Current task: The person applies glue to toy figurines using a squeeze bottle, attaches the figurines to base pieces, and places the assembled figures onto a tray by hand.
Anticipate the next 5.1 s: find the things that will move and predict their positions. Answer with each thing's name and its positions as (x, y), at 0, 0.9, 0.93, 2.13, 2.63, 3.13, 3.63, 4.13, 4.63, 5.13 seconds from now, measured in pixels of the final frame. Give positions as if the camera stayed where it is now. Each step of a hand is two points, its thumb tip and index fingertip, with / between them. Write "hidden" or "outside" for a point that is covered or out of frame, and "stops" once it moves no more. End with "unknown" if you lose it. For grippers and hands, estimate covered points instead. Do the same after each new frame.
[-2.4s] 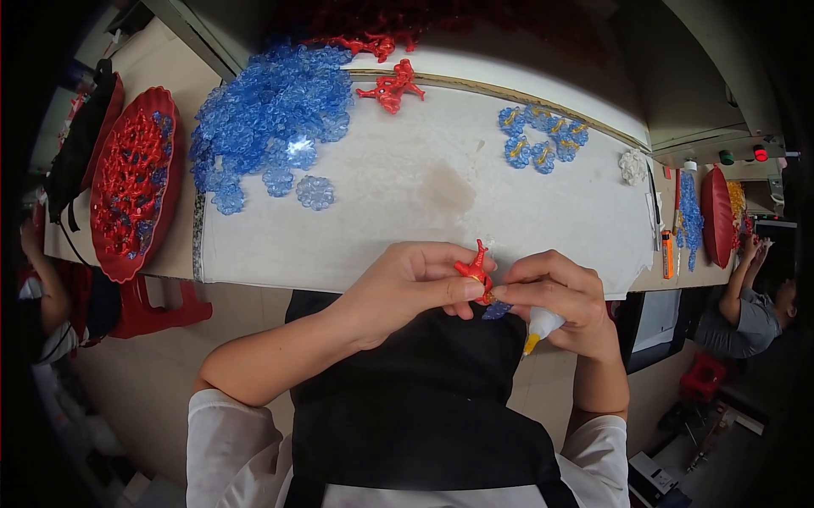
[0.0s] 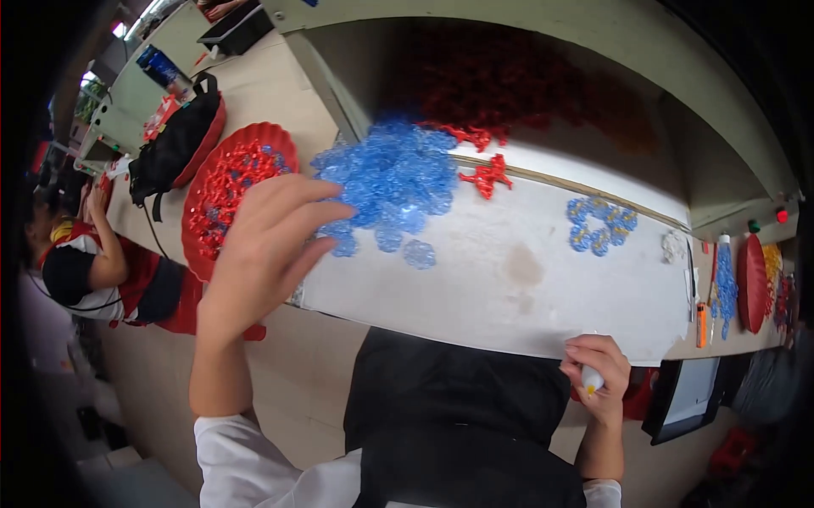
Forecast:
white glue squeeze bottle with yellow nozzle: (591, 377) (604, 354) (605, 353) (593, 398) (600, 396) (617, 380) (625, 234) (657, 299) (628, 379) (615, 376)
red toy figurine: (482, 180) (506, 236) (508, 245) (529, 334) (530, 331) (517, 313) (495, 303) (514, 315) (549, 353) (548, 357)
translucent blue base piece: (618, 234) (618, 234) (618, 234) (618, 234) (618, 234) (618, 234) (626, 257) (632, 283) (588, 375) (573, 379)
left hand: (325, 240)/(338, 212) (506, 246)/(509, 203) (510, 256)/(511, 212) (527, 350)/(533, 323) (528, 342)/(531, 322) (514, 326)/(520, 304) (489, 311)/(495, 292) (509, 325)/(516, 305) (546, 361)/(557, 347) (546, 368)/(558, 352)
right hand: (561, 364)/(571, 353) (585, 359)/(607, 325) (586, 358)/(609, 322) (556, 413)/(604, 392) (564, 413)/(612, 391) (591, 385)/(631, 368) (611, 240)/(625, 221) (630, 291)/(637, 278) (585, 380)/(594, 364) (570, 385)/(580, 367)

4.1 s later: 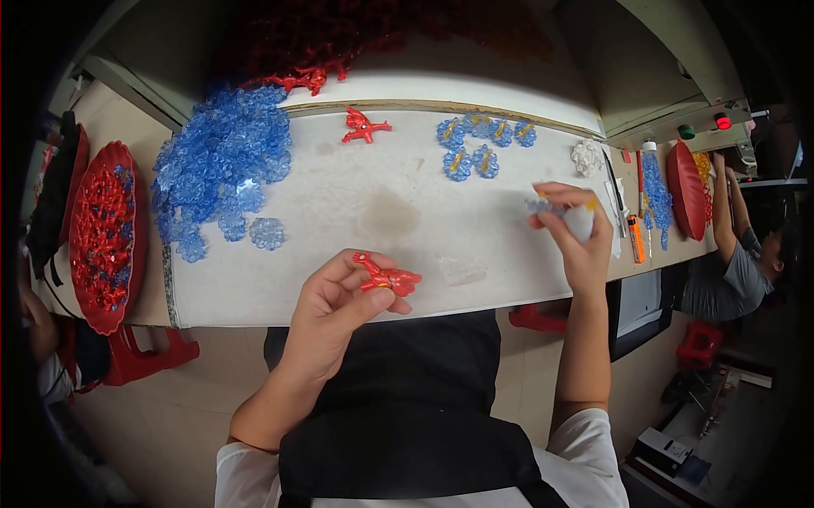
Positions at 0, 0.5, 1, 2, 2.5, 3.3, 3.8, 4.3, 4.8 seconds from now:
white glue squeeze bottle with yellow nozzle: (579, 221) (557, 327) (540, 326) (533, 346) (535, 338) (519, 340) (554, 300) (535, 301) (538, 307)
red toy figurine: (388, 278) (445, 314) (446, 319) (454, 323) (460, 317) (447, 301) (52, 296) (66, 289) (108, 223)
translucent blue base piece: (542, 207) (501, 335) (482, 342) (476, 357) (480, 348) (456, 340) (66, 271) (78, 284) (132, 218)
left hand: (384, 291)/(390, 263) (442, 326)/(455, 304) (445, 334)/(459, 309) (452, 334)/(467, 322) (460, 329)/(475, 316) (449, 332)/(466, 299) (68, 300)/(55, 283) (71, 300)/(63, 286) (119, 233)/(112, 215)
right hand: (542, 217)/(549, 201) (503, 335)/(509, 316) (485, 344)/(491, 323) (491, 355)/(482, 342) (498, 352)/(484, 340) (484, 329)/(471, 317) (525, 285)/(525, 266) (499, 290)/(501, 275) (502, 299)/(507, 284)

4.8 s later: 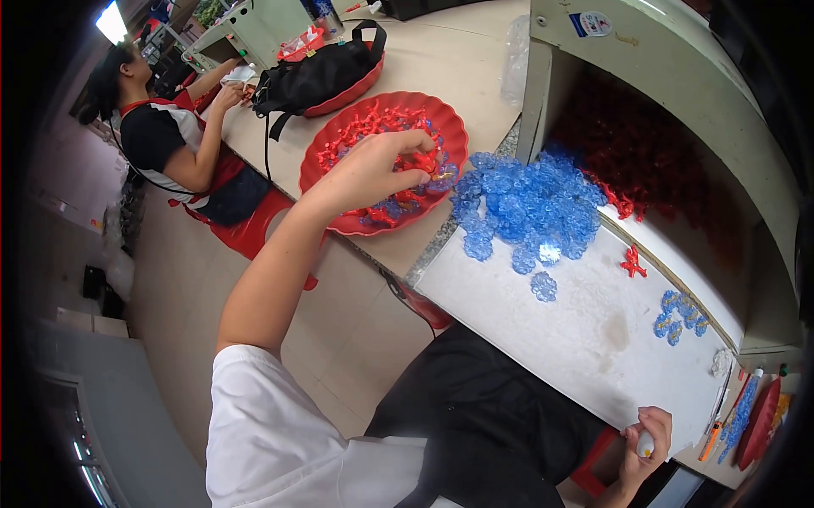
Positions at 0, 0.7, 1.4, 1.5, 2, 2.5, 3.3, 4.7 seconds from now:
white glue squeeze bottle with yellow nozzle: (645, 443) (636, 448) (643, 438) (650, 434) (648, 466) (628, 463) (628, 461) (660, 448)
red toy figurine: (632, 263) (632, 263) (632, 281) (631, 312) (610, 386) (608, 392) (607, 391) (610, 398)
translucent blue base piece: (701, 325) (701, 325) (701, 325) (701, 325) (701, 325) (701, 325) (701, 325) (634, 437)
left hand: (423, 176)/(425, 157) (565, 204)/(584, 186) (620, 293)/(636, 280) (628, 329)/(640, 311) (606, 398)/(616, 380) (603, 403)/(615, 385) (606, 395)/(610, 386) (607, 402)/(614, 394)
right hand: (629, 426)/(639, 418) (617, 427)/(631, 418) (627, 433)/(652, 413) (633, 437)/(662, 414) (623, 472)/(660, 461) (595, 470)/(637, 459) (597, 464)/(638, 457) (628, 441)/(643, 429)

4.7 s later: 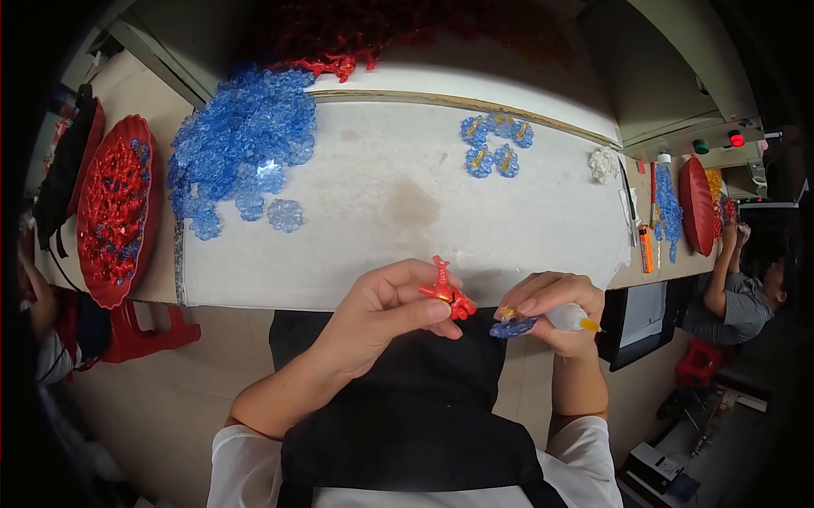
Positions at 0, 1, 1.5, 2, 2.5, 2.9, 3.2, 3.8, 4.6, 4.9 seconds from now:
white glue squeeze bottle with yellow nozzle: (567, 317) (544, 343) (544, 345) (528, 343) (517, 331) (553, 295) (548, 300) (529, 312) (540, 313) (545, 299)
red toy figurine: (448, 292) (468, 317) (473, 318) (458, 299) (453, 284) (98, 187) (74, 212) hidden hidden hidden
translucent blue base piece: (511, 326) (489, 354) (488, 356) (468, 338) (455, 330) (131, 162) (89, 207) hidden hidden hidden
red toy figurine: hidden hidden hidden hidden hidden hidden hidden hidden (403, 132) (408, 202)
left hand: (442, 302)/(454, 282) (463, 328)/(476, 311) (470, 329)/(482, 320) (460, 329)/(473, 297) (446, 319)/(459, 287) (122, 192)/(109, 167) (78, 218)/(73, 203) (147, 118)/(158, 82) (409, 132)/(407, 123) (418, 192)/(428, 185)
right hand: (514, 327)/(523, 307) (495, 353)/(490, 339) (502, 357)/(492, 344) (494, 336)/(483, 324) (480, 318)/(482, 305) (526, 277)/(531, 250) (514, 285)/(518, 264) (492, 298)/(498, 276) (503, 304)/(512, 279) (513, 302)/(532, 259)

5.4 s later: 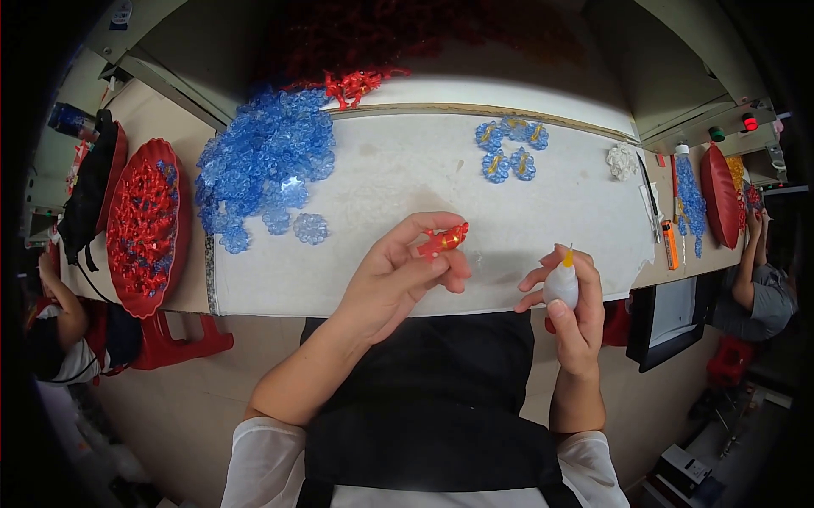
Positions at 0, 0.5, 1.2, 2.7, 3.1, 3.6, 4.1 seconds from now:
white glue squeeze bottle with yellow nozzle: (561, 284) (565, 278) (566, 290) (555, 355) (590, 255) (546, 185) (577, 308)
red toy figurine: (444, 241) (357, 198) (403, 225) (466, 296) (418, 258) (429, 267) (463, 301)
translucent blue base piece: (523, 164) (523, 164) (523, 164) (523, 164) (523, 164) (523, 170) (520, 321)
left hand: (443, 259)/(460, 225) (428, 274)/(439, 249) (401, 235)/(405, 205) (457, 303)/(463, 280) (404, 266)/(418, 245) (413, 269)/(432, 250) (451, 301)/(472, 283)
right hand: (554, 302)/(560, 250) (563, 292)/(563, 244) (558, 303)/(567, 274) (511, 384)/(567, 346) (565, 259)/(592, 234) (543, 189)/(539, 162) (523, 327)/(527, 302)

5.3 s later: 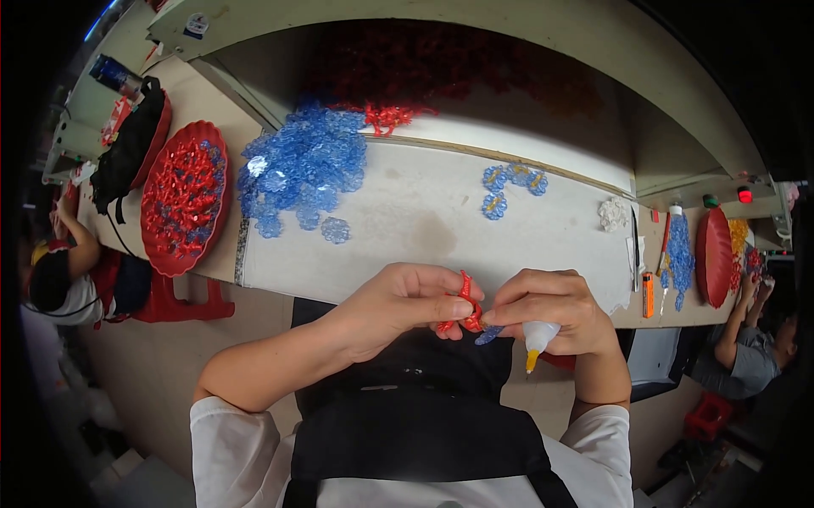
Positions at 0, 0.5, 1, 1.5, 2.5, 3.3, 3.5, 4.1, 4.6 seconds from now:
white glue squeeze bottle with yellow nozzle: (539, 335) (486, 325) (452, 345) (441, 303) hidden hidden hidden hidden hidden
red toy figurine: (464, 309) (404, 279) (393, 287) (388, 264) (149, 248) hidden hidden hidden hidden
translucent blue base piece: (490, 334) (409, 315) (365, 330) (373, 318) (158, 240) (196, 132) (202, 130) hidden hidden
left hand: (467, 307)/(481, 299) (410, 305)/(422, 277) (389, 319)/(410, 295) (390, 290)/(405, 263) (150, 253)/(144, 242) (189, 142)/(189, 132) (195, 136)/(200, 123) (212, 145)/(213, 131) (267, 174)/(268, 154)
right hand: (502, 334)/(492, 322) (447, 312)/(428, 296) (431, 327)/(405, 310) (418, 296)/(395, 288) outside (499, 505)/outside (510, 486)/(491, 495) (529, 501)/outside outside

